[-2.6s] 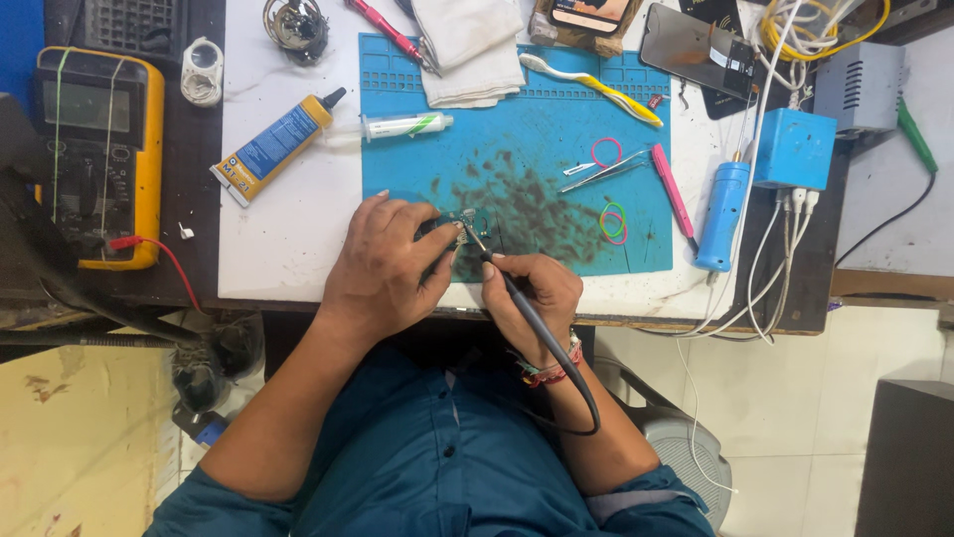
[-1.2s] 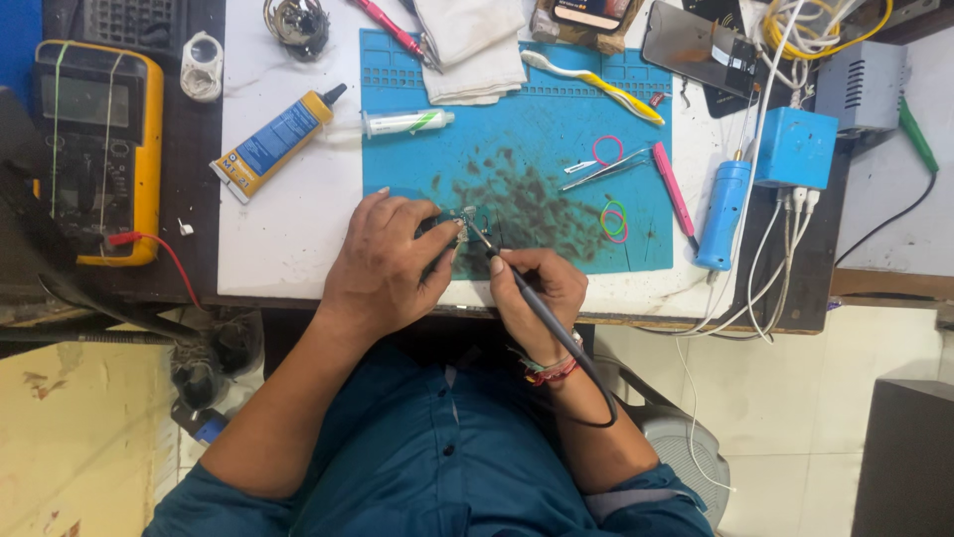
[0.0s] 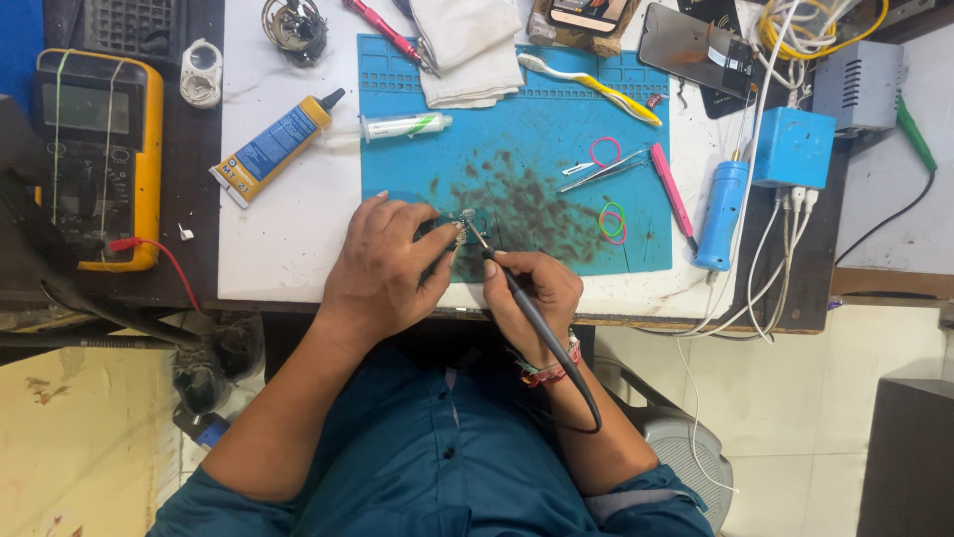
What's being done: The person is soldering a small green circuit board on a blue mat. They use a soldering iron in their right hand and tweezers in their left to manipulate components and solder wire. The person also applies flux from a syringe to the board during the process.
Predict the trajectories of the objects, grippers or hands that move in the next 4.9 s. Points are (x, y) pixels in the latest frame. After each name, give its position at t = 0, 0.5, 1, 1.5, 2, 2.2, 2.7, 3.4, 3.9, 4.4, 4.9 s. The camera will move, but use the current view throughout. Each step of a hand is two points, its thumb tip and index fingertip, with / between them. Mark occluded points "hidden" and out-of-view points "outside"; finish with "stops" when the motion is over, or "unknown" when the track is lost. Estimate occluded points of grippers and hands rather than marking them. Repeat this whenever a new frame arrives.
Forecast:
black soldering iron: (520, 295) (518, 296) (515, 297) (514, 297) (516, 296) (516, 295) (507, 263) (509, 266) (518, 267) (504, 269) (546, 271)
left hand: (451, 260)/(453, 227) (450, 260)/(453, 227) (452, 259)/(453, 227) (452, 259)/(453, 227) (452, 259)/(453, 227) (450, 259)/(453, 226) (436, 272)/(442, 233) (438, 256)/(434, 204) (434, 263)/(425, 205) (436, 265)/(432, 209) (449, 264)/(455, 211)
right hand: (490, 261)/(499, 256) (489, 263)/(498, 258) (487, 264)/(497, 261) (489, 264)/(498, 258) (490, 265)/(498, 261) (490, 265)/(498, 262) (482, 263)/(491, 218) (474, 253)/(496, 214) (481, 259)/(504, 215) (482, 252)/(490, 214) (524, 236)/(533, 201)

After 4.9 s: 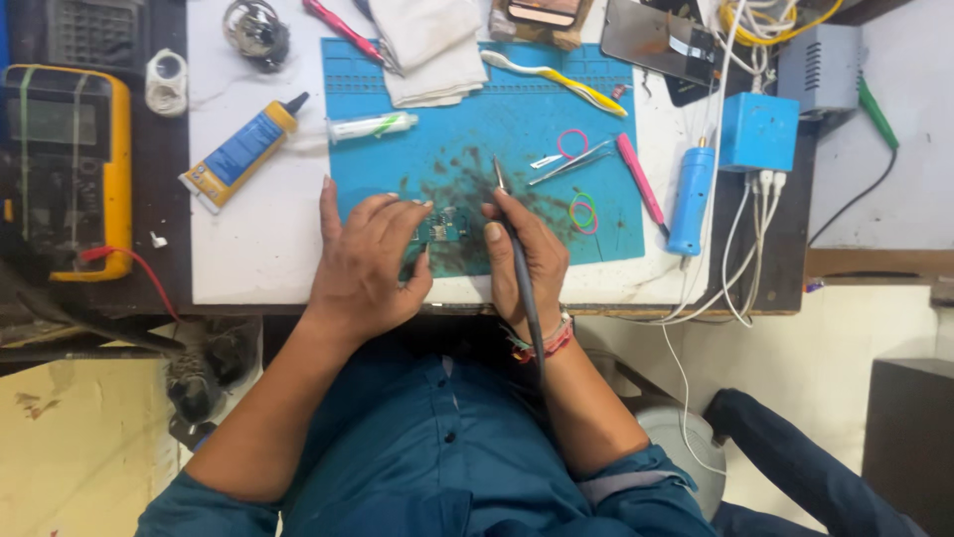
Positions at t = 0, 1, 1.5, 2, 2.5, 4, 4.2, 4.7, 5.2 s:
black soldering iron: (519, 258) (508, 265) (536, 258) (510, 294) (508, 295) (512, 293) (514, 291) (555, 287) (565, 240)
small green circuit board: (435, 225) (440, 191) (435, 194) (440, 190) (438, 191) (437, 191) (438, 192) (439, 194) (432, 196)
left hand: (424, 257)/(426, 203) (434, 257)/(441, 224) (460, 242)/(442, 195) (453, 263)/(453, 230) (455, 263)/(456, 232) (456, 264)/(457, 235) (454, 263)/(456, 234) (452, 266)/(456, 233) (448, 269)/(450, 237)
right hand: (495, 224)/(502, 190) (478, 237)/(492, 201) (523, 233)/(524, 196) (488, 265)/(500, 263) (487, 266)/(498, 263) (492, 261)/(504, 260) (495, 259)/(506, 256) (530, 240)/(536, 238) (556, 195)/(558, 165)

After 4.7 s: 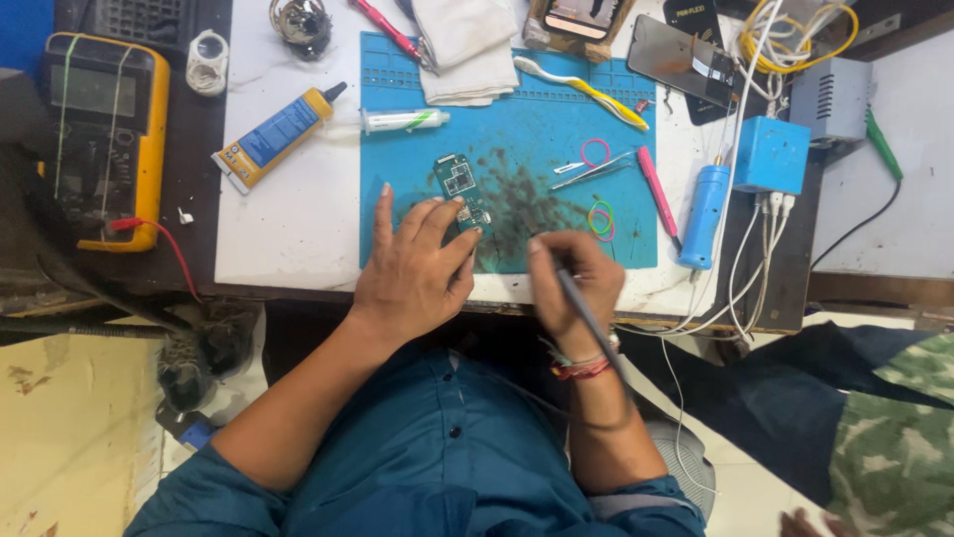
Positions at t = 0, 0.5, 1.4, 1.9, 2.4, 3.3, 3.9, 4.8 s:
black soldering iron: (568, 288) (581, 242) (504, 190) stops
metal tweezers: (593, 170) (593, 170) (586, 167) (629, 183) (573, 201) (535, 179) (560, 178) (473, 243)
clear flux syringe: (394, 121) (394, 121) (389, 119) (398, 163) (415, 175) (423, 182) (422, 181) (386, 162)
left hand: (468, 263)/(473, 232) (465, 266)/(468, 235) (393, 131)/(380, 105) (406, 179)/(386, 151) (409, 192)/(400, 161) (413, 199)/(405, 168) (410, 200)/(406, 167) (453, 231)/(469, 202)
right hand: (545, 242)/(550, 241) (574, 200)/(578, 171) (592, 183)/(577, 162) (609, 189)/(620, 181) (560, 200)/(570, 187) (513, 173)/(523, 165) (534, 168)/(547, 162) (494, 235)/(499, 223)

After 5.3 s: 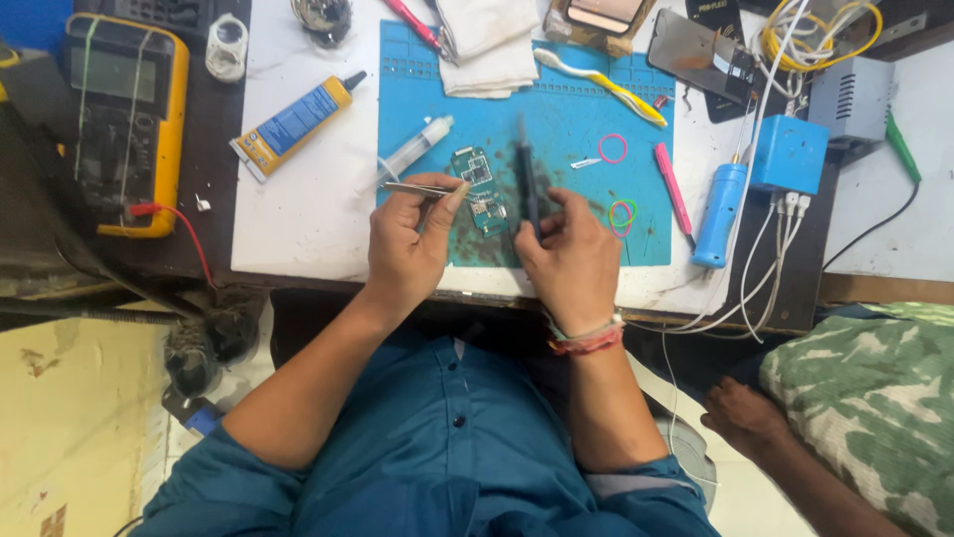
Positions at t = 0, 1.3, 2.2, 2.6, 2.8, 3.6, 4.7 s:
black soldering iron: (529, 191) (619, 243) (537, 293) (536, 292) (537, 292) (536, 291) (630, 245)
metal tweezers: (425, 188) (446, 222) (453, 234) (453, 235) (449, 237) stops
left hand: (459, 195)/(460, 185) (468, 227)/(463, 217) (478, 227)/(466, 219) (478, 229)/(466, 221) (477, 228)/(466, 222) (468, 229)/(458, 227) (468, 228)/(456, 227)
right hand: (529, 224)/(552, 196) (575, 262)/(599, 241) (522, 277)/(533, 277) (522, 277)/(533, 277) (524, 277)/(535, 277) (523, 276)/(533, 276) (652, 246)/(631, 230)

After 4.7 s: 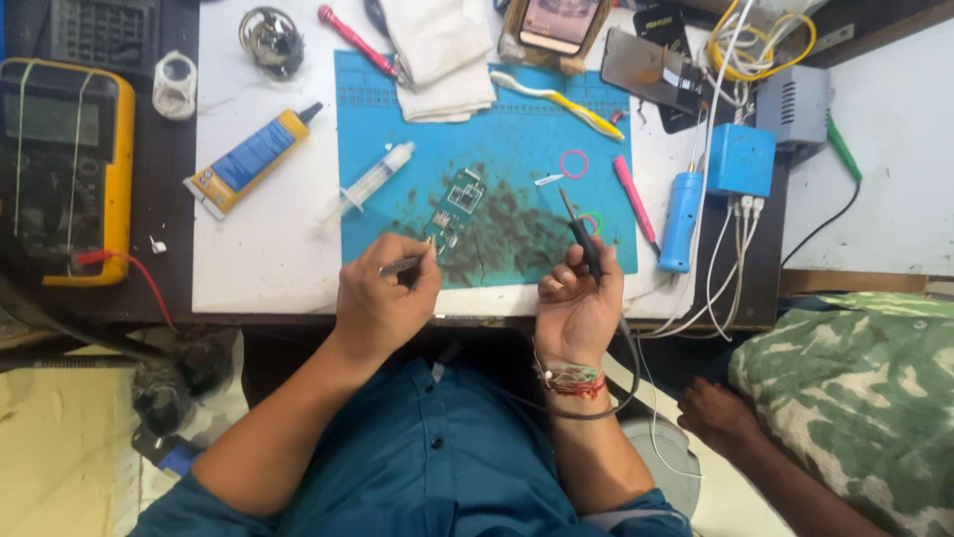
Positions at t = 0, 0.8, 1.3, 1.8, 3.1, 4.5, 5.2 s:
black soldering iron: (592, 260) (510, 317) (508, 311) (527, 293) (522, 310) stops
right hand: (613, 259)/(592, 244) (479, 290)/(489, 286) (480, 286)/(490, 282) (503, 278)/(509, 256) (495, 287)/(503, 283) stops

